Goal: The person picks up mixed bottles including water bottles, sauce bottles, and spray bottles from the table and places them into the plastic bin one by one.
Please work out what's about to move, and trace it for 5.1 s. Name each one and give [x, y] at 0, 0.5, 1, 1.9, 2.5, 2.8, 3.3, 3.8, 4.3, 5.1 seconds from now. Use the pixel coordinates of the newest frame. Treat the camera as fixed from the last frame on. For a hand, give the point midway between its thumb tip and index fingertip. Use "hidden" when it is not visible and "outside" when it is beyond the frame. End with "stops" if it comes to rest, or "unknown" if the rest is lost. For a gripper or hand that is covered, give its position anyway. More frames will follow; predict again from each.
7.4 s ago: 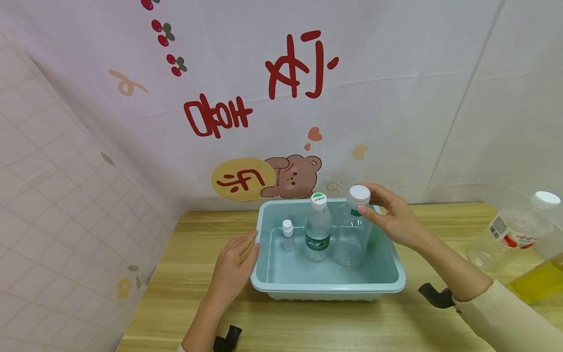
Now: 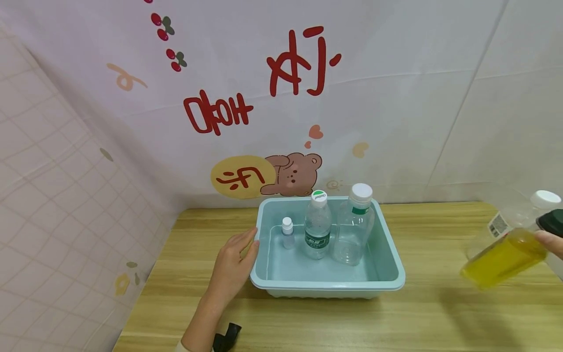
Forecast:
yellow liquid bottle with dark cap: hidden hidden [476, 219] [394, 218] [344, 225] [324, 231] [307, 238] [299, 244] [293, 251] [291, 254]

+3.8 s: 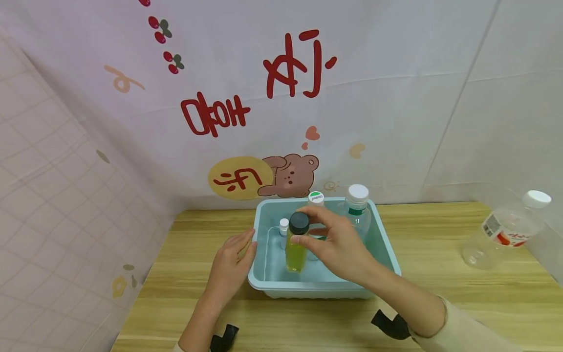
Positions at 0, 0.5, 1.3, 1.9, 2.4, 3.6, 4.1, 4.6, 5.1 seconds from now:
yellow liquid bottle with dark cap: [296, 244] [291, 251] [289, 254] stops
right hand: [292, 230] [284, 237] [281, 239] [280, 243] [281, 244] [287, 238] [310, 235] [368, 222] [436, 205]

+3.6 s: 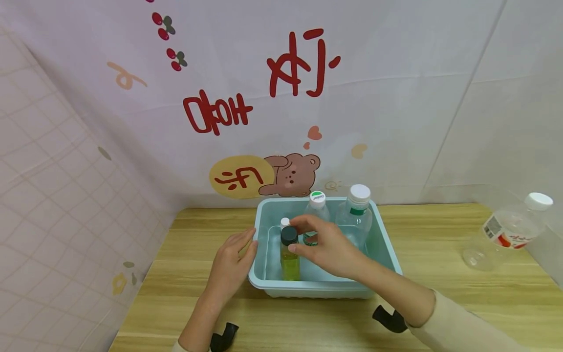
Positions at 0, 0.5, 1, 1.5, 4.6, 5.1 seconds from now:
right hand: [289, 238] [312, 234] [371, 222] [439, 207] unknown

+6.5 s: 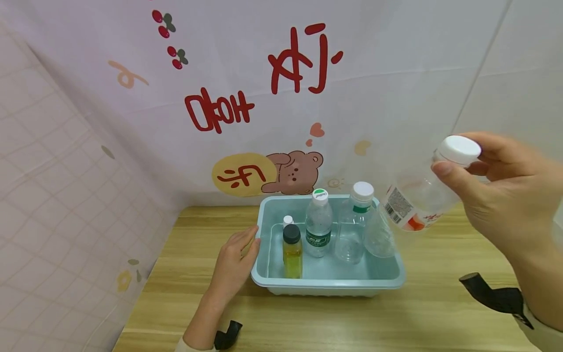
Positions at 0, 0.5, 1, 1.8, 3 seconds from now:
clear bottle with red and white label: [416, 202] [368, 220] [343, 240] [338, 251] [340, 250]
right hand: [446, 154] [381, 184] [345, 217] [338, 236] [342, 235]

